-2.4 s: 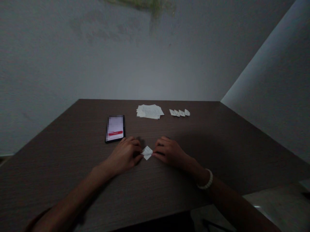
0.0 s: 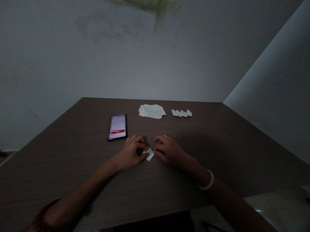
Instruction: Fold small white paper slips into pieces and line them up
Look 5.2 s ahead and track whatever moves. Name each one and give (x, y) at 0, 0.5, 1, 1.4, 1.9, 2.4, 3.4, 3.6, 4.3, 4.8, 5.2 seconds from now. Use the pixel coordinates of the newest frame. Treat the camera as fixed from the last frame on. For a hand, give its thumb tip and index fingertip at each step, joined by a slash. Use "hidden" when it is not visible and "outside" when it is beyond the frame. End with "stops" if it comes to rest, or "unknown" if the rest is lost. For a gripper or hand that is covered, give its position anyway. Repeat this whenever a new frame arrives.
left hand: (148, 154)/(147, 153) (144, 154)/(143, 155) (145, 152)/(142, 154) (145, 151)/(142, 153) (144, 151)/(141, 152) (142, 152)/(143, 151) (149, 155)/(147, 151) (149, 154)/(147, 151) (149, 152)/(146, 152) (148, 151)/(146, 150) (144, 154)/(148, 150)
right hand: (155, 152)/(155, 153) (155, 151)/(155, 153) (153, 151)/(155, 152) (153, 152)/(155, 152) (152, 152)/(153, 151) (153, 154)/(146, 155) (154, 153)/(154, 153) (156, 151)/(156, 151) (155, 152)/(156, 154) (153, 152)/(155, 153) (154, 151)/(154, 151)

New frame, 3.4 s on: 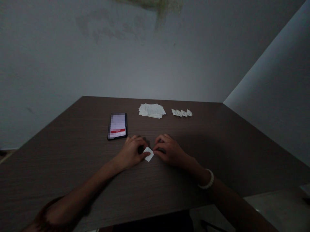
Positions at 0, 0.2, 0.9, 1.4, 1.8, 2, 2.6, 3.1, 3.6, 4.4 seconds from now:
right hand: (155, 152)/(154, 152) (156, 151)/(156, 150) (155, 151)/(156, 153) (153, 151)/(156, 152) (154, 150)/(154, 150) (153, 150)/(154, 151) (155, 155)/(149, 156) (159, 155)/(152, 153) (156, 153)/(156, 152) (152, 159)/(156, 151)

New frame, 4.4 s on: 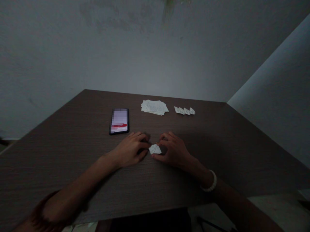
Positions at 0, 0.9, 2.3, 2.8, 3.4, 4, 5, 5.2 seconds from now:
small folded white paper: (155, 150) (155, 151) (152, 144) stops
left hand: (147, 151)/(152, 149) (152, 155)/(152, 148) (149, 151)/(149, 154) (148, 148)/(142, 153) (147, 144)/(149, 143) (148, 146)/(150, 142) stops
right hand: (153, 155)/(157, 147) (157, 148)/(160, 147) (160, 150)/(155, 148) (151, 149)/(155, 148) (151, 149)/(154, 143) (152, 149)/(153, 142) (153, 149)/(155, 145) (155, 147)/(156, 146)

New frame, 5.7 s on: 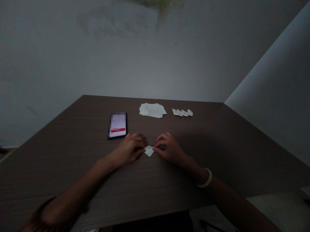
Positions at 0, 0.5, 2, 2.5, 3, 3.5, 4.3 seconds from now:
left hand: (144, 151)/(146, 151) (144, 150)/(145, 155) (148, 151)/(149, 153) (149, 151)/(145, 156) (148, 151)/(148, 153) (145, 155)/(148, 156) (143, 155)/(144, 161)
right hand: (153, 150)/(154, 149) (156, 149)/(155, 152) (154, 152)/(154, 152) (154, 152)/(155, 152) (153, 151)/(154, 152) (154, 152)/(155, 154) (152, 156)/(155, 156)

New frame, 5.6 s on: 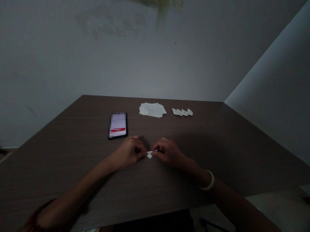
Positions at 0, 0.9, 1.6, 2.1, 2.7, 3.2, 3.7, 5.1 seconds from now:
small folded white paper: (150, 154) (151, 154) (150, 150) (150, 147) (151, 147) (151, 145) (151, 144) (150, 147)
left hand: (148, 154)/(147, 157) (151, 152)/(149, 156) (149, 150)/(150, 153) (148, 148)/(150, 152) (147, 146)/(148, 150) (146, 143)/(147, 146) (145, 143)/(147, 145) (149, 150)/(149, 151)
right hand: (152, 154)/(154, 153) (153, 153)/(153, 154) (155, 148)/(154, 150) (155, 147)/(154, 147) (156, 147)/(156, 146) (156, 144)/(157, 144) (158, 142)/(158, 143) (155, 148)/(154, 148)

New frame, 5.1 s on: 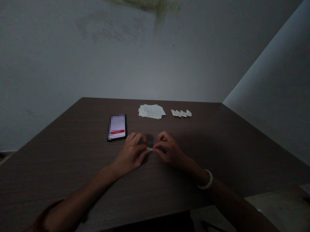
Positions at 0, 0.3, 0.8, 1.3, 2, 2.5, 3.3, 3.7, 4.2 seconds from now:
left hand: (149, 151)/(149, 153) (149, 153)/(150, 154) (147, 149)/(147, 150) (147, 149)/(150, 148) (150, 149)/(152, 147) (149, 150)/(150, 146) (148, 148)/(148, 146) (147, 150)/(150, 151) (148, 154)/(150, 155)

